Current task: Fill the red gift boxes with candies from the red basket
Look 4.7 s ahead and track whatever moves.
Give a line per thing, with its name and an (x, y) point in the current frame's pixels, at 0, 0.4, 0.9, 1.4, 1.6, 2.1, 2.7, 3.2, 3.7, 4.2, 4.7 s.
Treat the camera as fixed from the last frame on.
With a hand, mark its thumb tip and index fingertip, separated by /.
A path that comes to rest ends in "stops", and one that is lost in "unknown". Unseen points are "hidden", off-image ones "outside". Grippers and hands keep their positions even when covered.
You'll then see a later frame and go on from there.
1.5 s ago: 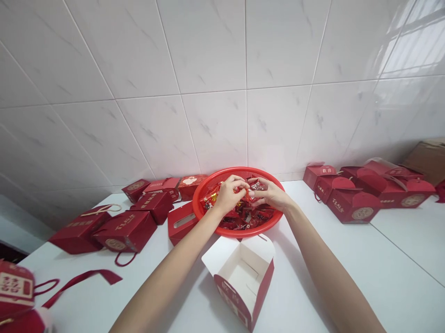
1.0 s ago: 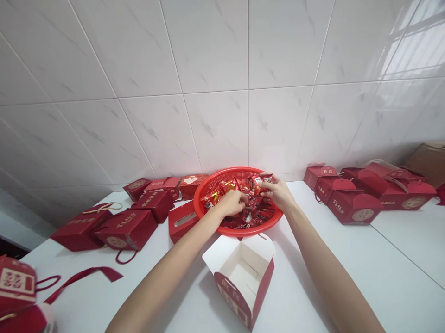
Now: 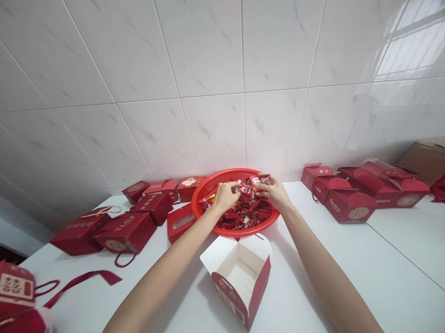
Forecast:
red gift box with square cream label: (238, 278) (238, 278) (238, 278) (238, 278) (238, 278) (238, 278) (244, 286) (245, 287) (250, 303) (251, 311) (246, 316)
small bunch of red and white wrapped candies: (260, 183) (260, 183) (259, 183) (258, 191) (246, 222) (245, 298) (245, 298) (245, 298) hidden hidden hidden
red and white wrapped candy: (245, 189) (243, 187) (240, 190) (231, 215) (224, 228) (230, 318) (230, 318) (230, 318) hidden hidden hidden
left hand: (236, 192)/(243, 186) (234, 187)/(240, 183) (233, 182)/(237, 179) (234, 198)/(238, 194) (223, 221)/(230, 219) (219, 261)/(214, 263) (216, 306)/(226, 259) (219, 316)/(236, 274) (235, 322)/(221, 296) (238, 305)/(226, 301) (238, 301)/(232, 291)
right hand: (254, 185)/(258, 176) (254, 184)/(259, 176) (253, 186)/(258, 176) (252, 194)/(251, 182) (238, 222)/(234, 208) (233, 250)/(224, 246) (269, 266)/(255, 239) (263, 274)/(253, 240) (268, 280)/(263, 276) (268, 288)/(266, 290) outside/(250, 303)

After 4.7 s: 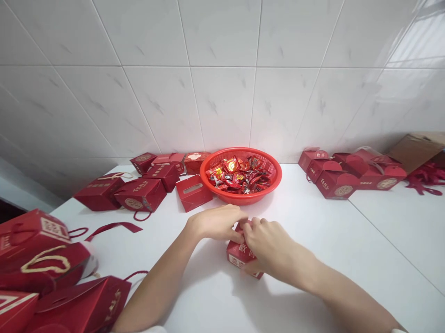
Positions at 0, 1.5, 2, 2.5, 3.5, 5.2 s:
red gift box with square cream label: (245, 252) (379, 189) (366, 181) (375, 179) (382, 182) (382, 182)
left hand: (241, 239)/(237, 234) (268, 237)/(268, 224) (265, 238)/(267, 227) (266, 238)/(267, 228) (262, 237)/(264, 227) unknown
right hand: (244, 270)/(250, 243) (373, 185)/(395, 176) (360, 182)/(374, 172) (369, 169)/(382, 162) (387, 177)/(401, 179) (264, 246)/(259, 251)

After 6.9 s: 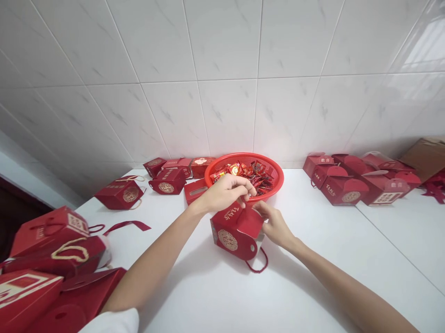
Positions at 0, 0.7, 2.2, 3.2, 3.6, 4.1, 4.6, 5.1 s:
red gift box with round gold emblem and red cord handles: (238, 231) (261, 238) (253, 225) (263, 236) stops
left hand: (250, 192)/(252, 200) (244, 207)/(249, 211) unknown
right hand: (253, 220)/(249, 214) (272, 210)/(266, 208) (259, 232)/(256, 203) (256, 168)/(256, 169) (256, 168)/(258, 165) (260, 166)/(260, 164) (259, 165)/(261, 162) (260, 162)/(265, 164)

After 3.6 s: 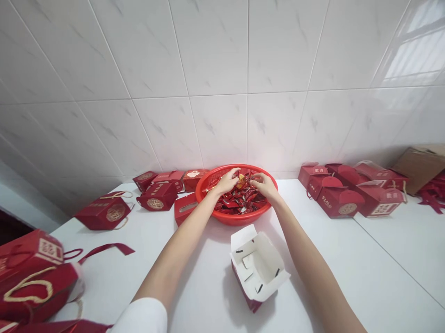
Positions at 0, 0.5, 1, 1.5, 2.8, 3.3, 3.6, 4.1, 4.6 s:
left hand: (236, 179)/(242, 170) (246, 203)/(253, 193) (245, 183)/(249, 174) (246, 203)/(246, 202) (250, 202)/(252, 197) (239, 193)/(246, 191) (241, 212)/(255, 200) (245, 210)/(257, 201) (239, 185)/(247, 184)
right hand: (250, 181)/(251, 177) (253, 180)/(253, 177) (252, 178)/(255, 175) (253, 175)/(258, 176) (255, 177)/(261, 177) (256, 178)/(261, 177) (256, 178)/(261, 177) (255, 178)/(259, 177) (258, 175)/(261, 175)

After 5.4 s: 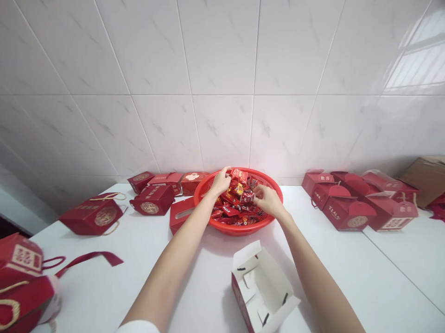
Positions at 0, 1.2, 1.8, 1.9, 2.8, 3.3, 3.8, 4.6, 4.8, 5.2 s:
bunch of red wrapped candies: (254, 194) (263, 187) (265, 185) (266, 184) (265, 184) (265, 185) (264, 185) (268, 184) stops
left hand: (229, 178)/(233, 168) (242, 191)/(246, 188) (246, 199)/(253, 192) (249, 195)/(250, 198) (253, 207)/(260, 201) (250, 207)/(261, 205) (257, 206)/(256, 207) (258, 195)/(256, 197) (256, 191)/(255, 194) (261, 178)/(260, 169)
right hand: (256, 200)/(254, 196) (259, 182)/(262, 182) (263, 177)/(265, 181) (263, 177)/(265, 182) (262, 177)/(267, 185) (261, 178)/(264, 183) (261, 178)/(265, 185) (265, 177)/(268, 184) (265, 178)/(270, 185) (268, 176)/(266, 176)

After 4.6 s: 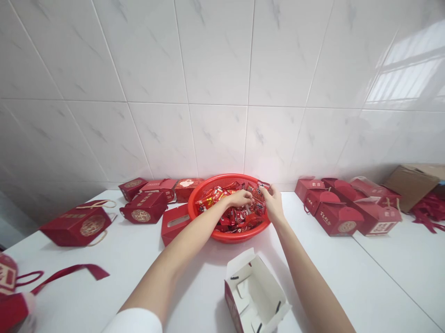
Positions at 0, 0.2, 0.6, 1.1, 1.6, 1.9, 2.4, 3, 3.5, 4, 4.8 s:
left hand: (252, 202)/(250, 203) (250, 198)/(250, 201) (255, 185)/(254, 176) (247, 199)/(252, 199) (239, 209)/(243, 210) (237, 203)/(241, 206) (241, 194)/(246, 195) (244, 188)/(250, 185) (250, 184)/(253, 180) (248, 192)/(255, 197) (246, 210)/(249, 209)
right hand: (259, 184)/(262, 190) (259, 185)/(263, 192) (261, 183)/(260, 183) (265, 183)/(268, 190) (267, 187)/(269, 190) (267, 187)/(267, 189) (266, 186)/(267, 190) (260, 185)/(261, 189) stops

